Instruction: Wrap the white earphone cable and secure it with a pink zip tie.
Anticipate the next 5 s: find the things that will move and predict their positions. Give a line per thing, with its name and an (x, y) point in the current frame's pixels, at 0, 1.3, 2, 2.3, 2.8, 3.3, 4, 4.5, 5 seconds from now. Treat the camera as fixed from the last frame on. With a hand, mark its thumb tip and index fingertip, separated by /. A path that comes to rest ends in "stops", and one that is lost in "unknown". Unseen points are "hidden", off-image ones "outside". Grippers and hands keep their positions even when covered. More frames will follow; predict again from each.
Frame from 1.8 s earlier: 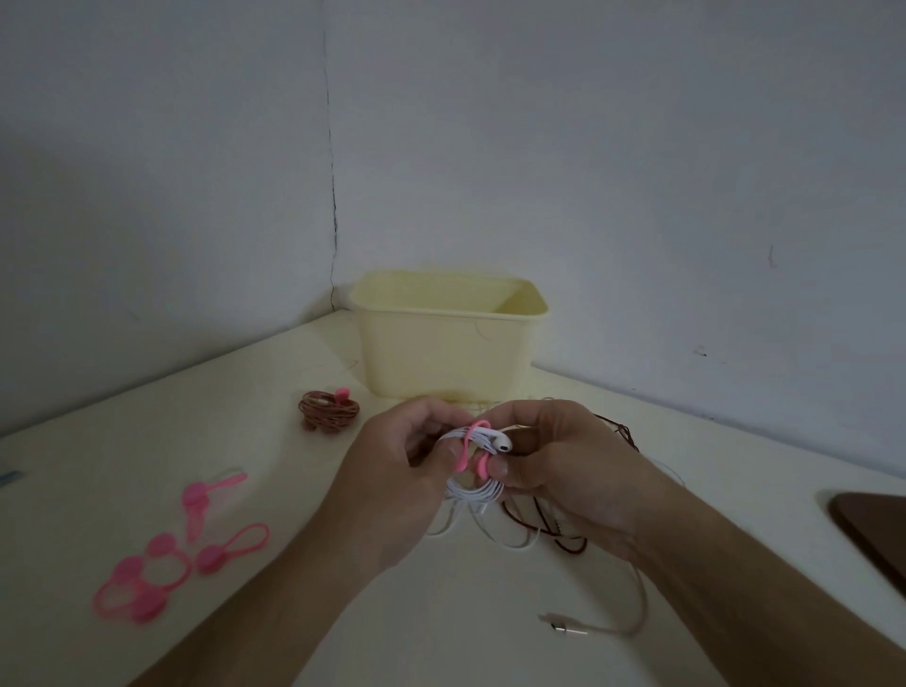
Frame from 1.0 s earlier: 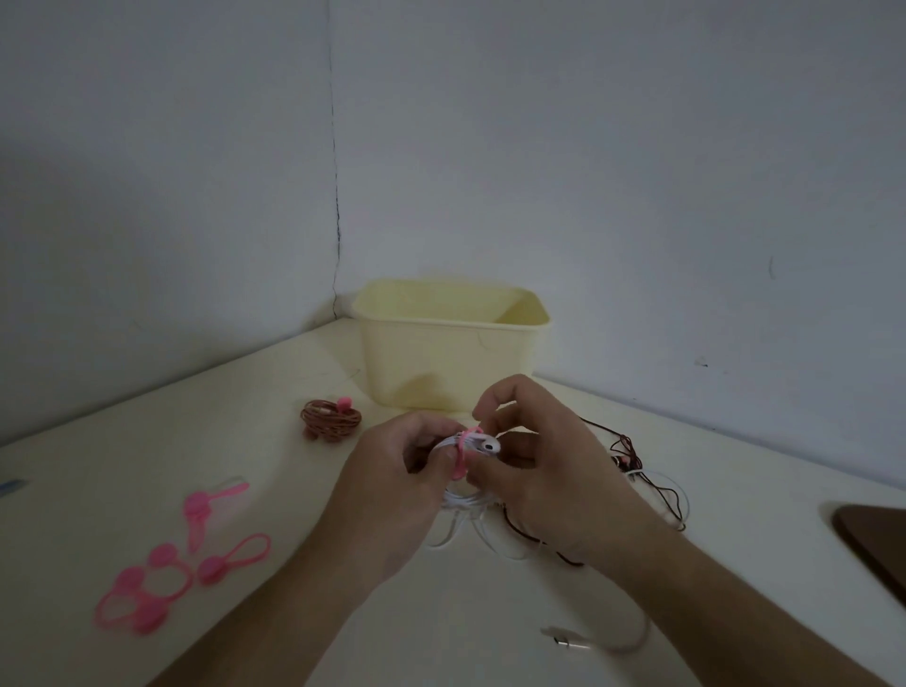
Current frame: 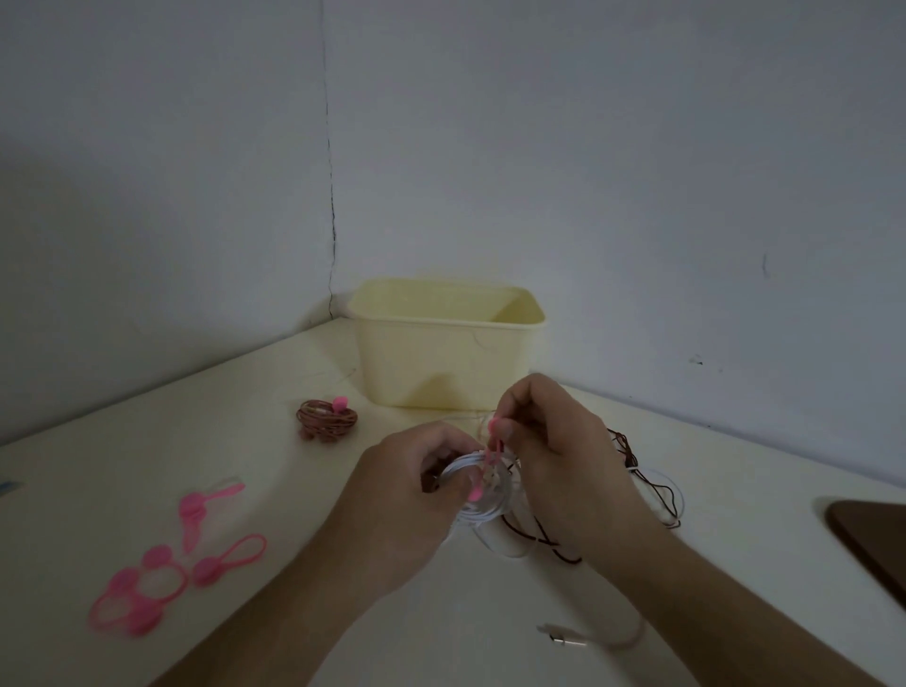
coiled white earphones: (476, 487) (466, 492) (461, 484) (457, 488) (456, 493) (454, 488) (451, 484) (451, 485) (471, 485)
pink zip tie: (491, 446) (486, 449) (475, 453) (475, 451) (468, 451) (472, 435) (466, 444) (467, 438) (489, 433)
left hand: (471, 477)/(491, 461) (465, 471)/(475, 465) (466, 443)/(478, 438) (464, 452)/(468, 442) (470, 460)/(460, 437) (465, 452)/(460, 422) (454, 448)/(465, 429) (451, 443)/(467, 426) (470, 448)/(485, 450)
right hand: (503, 429)/(504, 432) (488, 441)/(490, 437) (484, 451)/(486, 450) (481, 459)/(486, 447) (469, 465)/(478, 453) (473, 442)/(482, 436) (473, 444)/(480, 441) (473, 434)/(478, 428) (484, 425)/(488, 442)

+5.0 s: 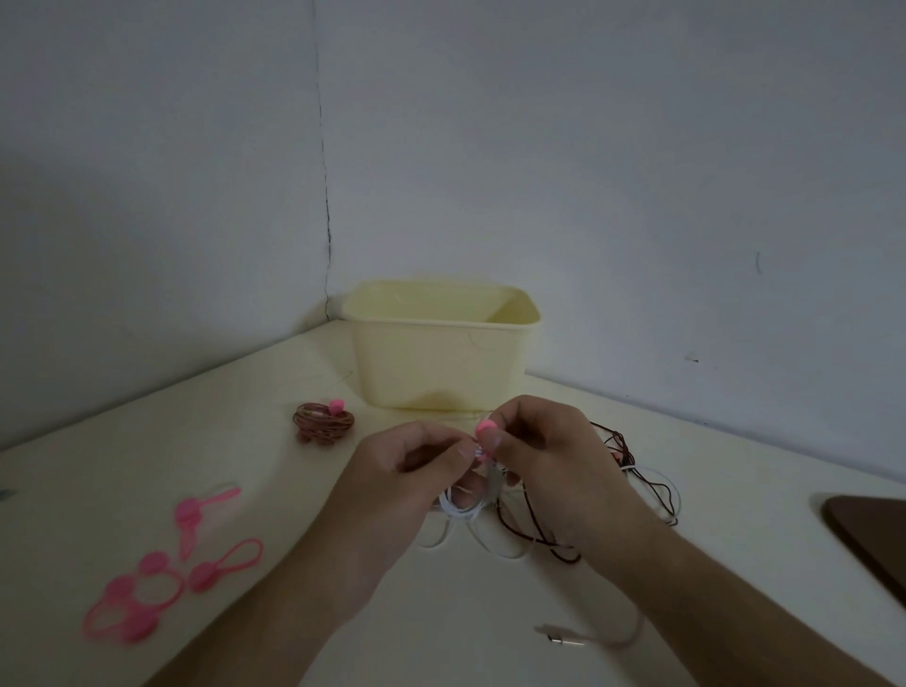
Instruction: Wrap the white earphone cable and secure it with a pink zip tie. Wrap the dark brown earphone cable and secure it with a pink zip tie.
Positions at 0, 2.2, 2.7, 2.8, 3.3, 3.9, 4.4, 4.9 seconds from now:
coiled white earphones: (469, 486) (228, 457) stops
pink zip tie: (486, 433) (266, 440) stops
dark brown earphones: (624, 458) (624, 458) (624, 458) (624, 458) (624, 458) (624, 458) (624, 458) (588, 472)
tangle of white and pale cables: (495, 527) hidden (506, 487) (501, 489) (503, 488) (488, 485) (523, 474) (495, 455)

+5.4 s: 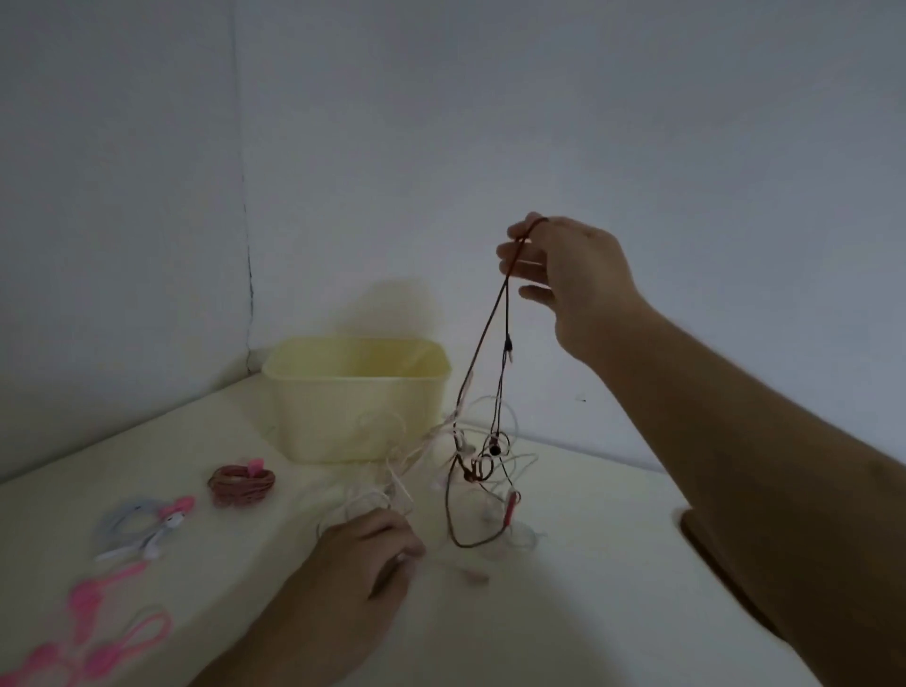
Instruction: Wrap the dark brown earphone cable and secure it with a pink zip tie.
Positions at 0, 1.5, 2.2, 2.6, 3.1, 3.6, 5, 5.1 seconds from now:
dark brown earphones: (488, 425) (496, 440) (465, 491) (457, 461) (508, 384) (538, 357) (464, 525) (467, 523)
tangle of white and pale cables: (396, 489) (422, 530) (415, 527) (414, 536) (440, 514) (429, 511) (395, 533) (395, 535)
left hand: (413, 562)/(423, 565) (428, 484)/(442, 476) (414, 455)/(426, 451) (436, 480)/(432, 445) (440, 528)/(443, 508) (415, 536)/(436, 487) (396, 433)/(411, 421) (401, 436)/(415, 426)
right hand: (528, 227)/(509, 236) (633, 227)/(613, 238) (488, 423)/(497, 448) (461, 403)/(453, 423) (571, 311)/(543, 314) (627, 276)/(599, 277) (537, 486)/(482, 469) (540, 443)/(489, 402)

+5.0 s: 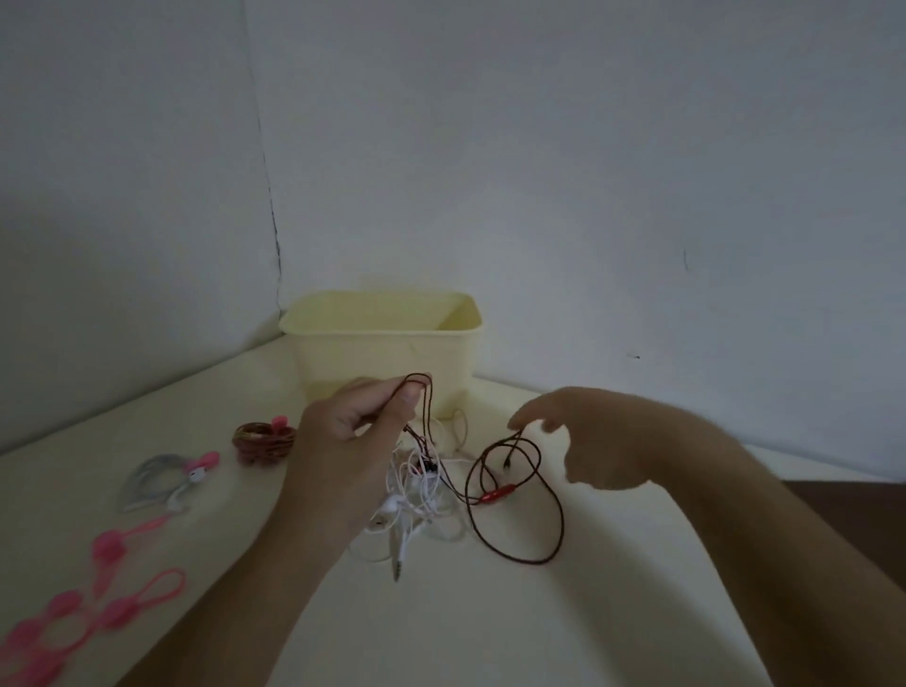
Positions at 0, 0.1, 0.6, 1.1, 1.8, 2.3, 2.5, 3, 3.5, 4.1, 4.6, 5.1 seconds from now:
dark brown earphones: (488, 493) (489, 492) (504, 482) (509, 458) (508, 461) (510, 459) (510, 460) (511, 462) (510, 461) (514, 464) (558, 420) (567, 430)
tangle of white and pale cables: (411, 499) (407, 501) (432, 504) (445, 497) (449, 501) (451, 499) (449, 500) stops
left hand: (412, 388)/(427, 375) (418, 392)/(433, 380) (453, 437)/(447, 419) (462, 461)/(456, 429) (444, 455)/(462, 447) (442, 455)/(455, 460) (437, 451)/(446, 463) (436, 437)/(447, 451) (440, 454)/(433, 477) (451, 423)/(471, 396) (350, 389)/(362, 396) (424, 428)/(436, 453)
right hand: (578, 451)/(515, 431) (583, 402)/(522, 356) (481, 361)/(466, 401) (508, 309)/(478, 325) (503, 332)/(473, 350) (521, 327)/(493, 341) (531, 326)/(503, 338) (515, 342)/(500, 357) (519, 327)/(510, 347) (500, 336)/(466, 344) (528, 310)/(512, 305) (587, 295)/(555, 254)

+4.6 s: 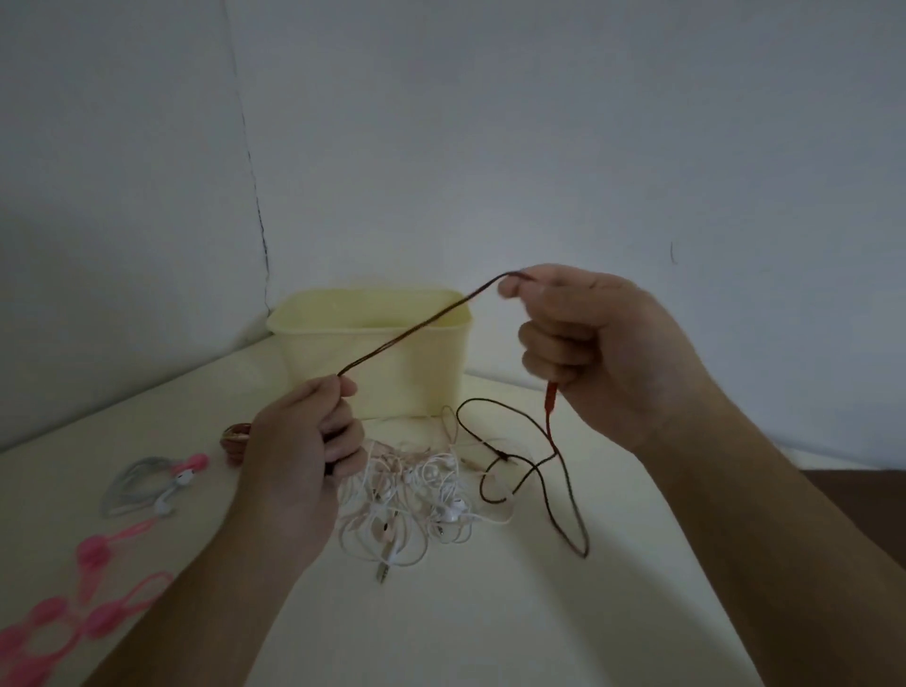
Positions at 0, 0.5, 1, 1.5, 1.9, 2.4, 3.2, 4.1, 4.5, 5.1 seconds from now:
dark brown earphones: (546, 414) (556, 424) (505, 512) (490, 543) (450, 355) (439, 526) (452, 533) (395, 503) (401, 521) (378, 515)
left hand: (338, 387)/(350, 394) (413, 425)/(426, 450) (447, 461)/(471, 470) (395, 409)/(415, 445) (321, 417)/(341, 423) (430, 407)/(447, 405) (454, 441)/(464, 451) (326, 411)/(341, 408) (400, 404)/(439, 384) (379, 430)/(401, 434)
right hand: (516, 305)/(499, 300) (574, 289)/(541, 249) (474, 349)/(467, 371) (517, 371)/(497, 365) (629, 254)/(600, 285) (452, 429)/(449, 428) (458, 440)/(428, 422) (547, 325)/(531, 336) (409, 435)/(377, 455) (389, 445)/(384, 453)

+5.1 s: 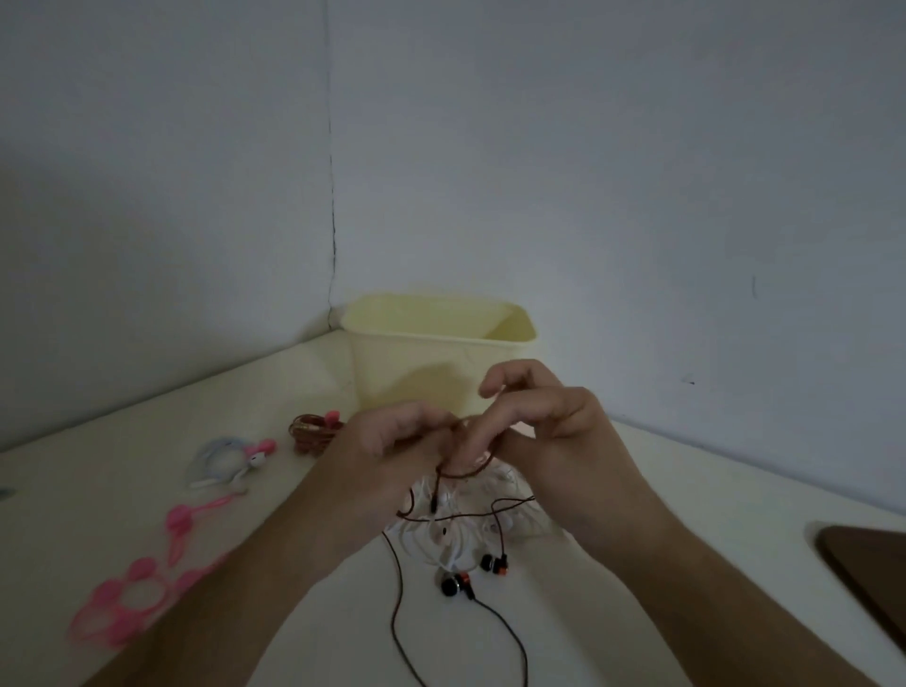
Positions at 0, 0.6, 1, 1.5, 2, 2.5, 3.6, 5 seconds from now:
dark brown earphones: (453, 521) (450, 517) (468, 512) (454, 515) (434, 510) (466, 550) (444, 504) (441, 419)
left hand: (454, 438)/(478, 445) (432, 413)/(437, 415) (452, 418)/(455, 456) (450, 448)/(487, 428) (435, 416)/(445, 375) (463, 476)/(501, 488) (442, 422)/(456, 412) (434, 421)/(458, 386)
right hand: (466, 454)/(468, 462) (441, 446)/(444, 457) (508, 398)/(496, 424) (478, 452)/(468, 477) (456, 452)/(443, 491) (481, 420)/(496, 447) (439, 458)/(470, 510) (471, 467)/(480, 499)

